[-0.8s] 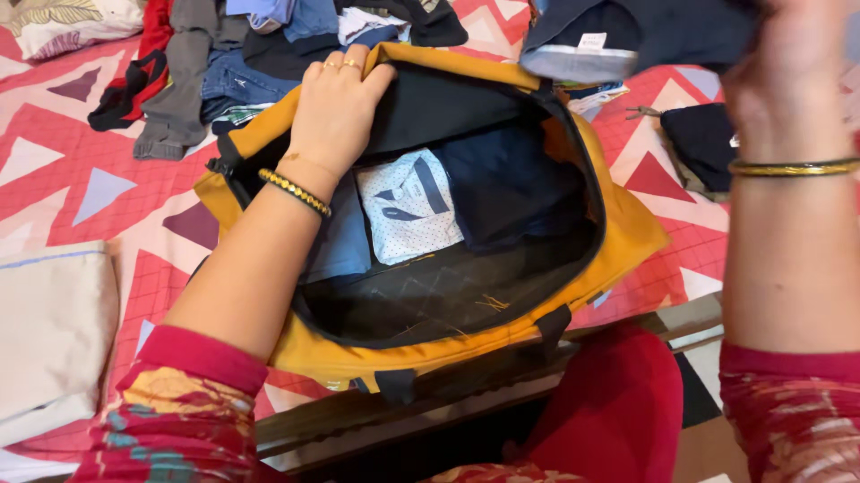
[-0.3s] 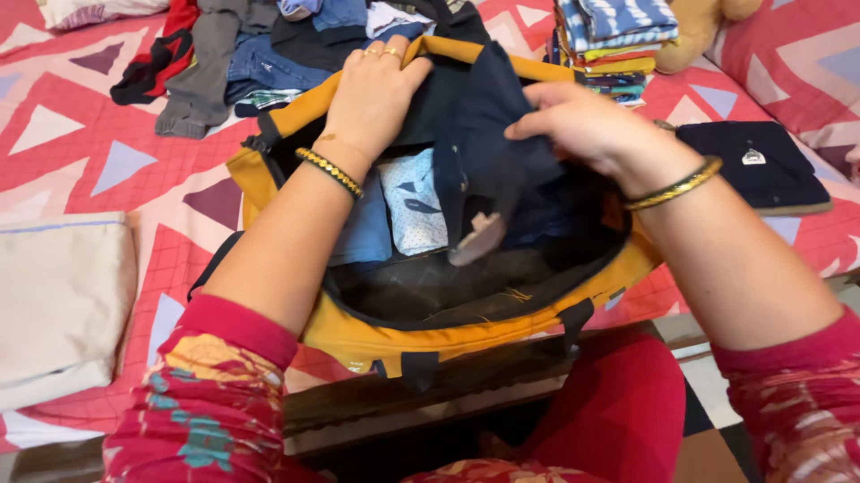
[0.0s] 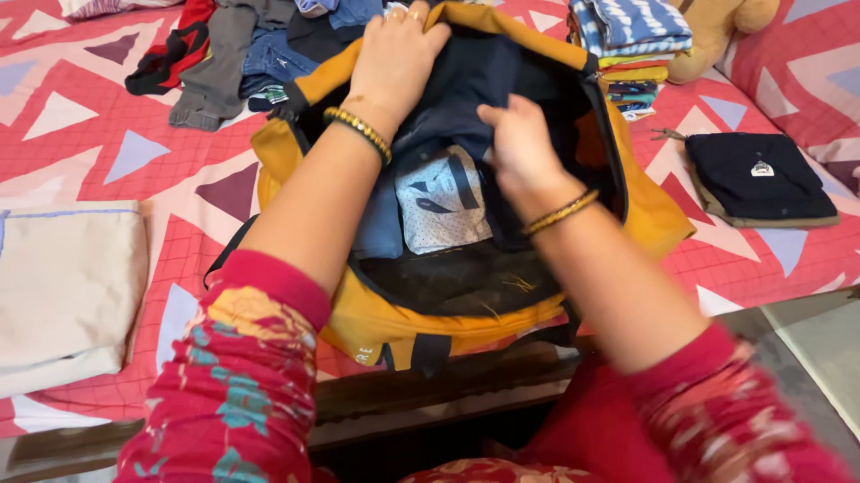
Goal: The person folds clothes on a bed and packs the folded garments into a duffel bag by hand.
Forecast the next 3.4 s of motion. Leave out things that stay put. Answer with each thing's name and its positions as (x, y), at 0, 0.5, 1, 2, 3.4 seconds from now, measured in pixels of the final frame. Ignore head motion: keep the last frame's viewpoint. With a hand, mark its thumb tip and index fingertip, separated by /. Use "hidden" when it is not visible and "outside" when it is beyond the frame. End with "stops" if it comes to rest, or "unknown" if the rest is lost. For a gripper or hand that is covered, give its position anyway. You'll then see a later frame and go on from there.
yellow duffel bag: (457, 195) (459, 194) (466, 196) (459, 190) (414, 118)
folded navy shirt with grey collar lining: (464, 105) (477, 172) (488, 172) (493, 170) (458, 131)
left hand: (427, 48)/(438, 34) (434, 39)/(446, 23) (436, 49)/(450, 32) (439, 77)/(457, 55) (199, 59)/outside
right hand: (481, 116)/(479, 107) (450, 209)/(450, 203) (438, 190)/(439, 218) (404, 190)/(426, 154) (605, 40)/outside

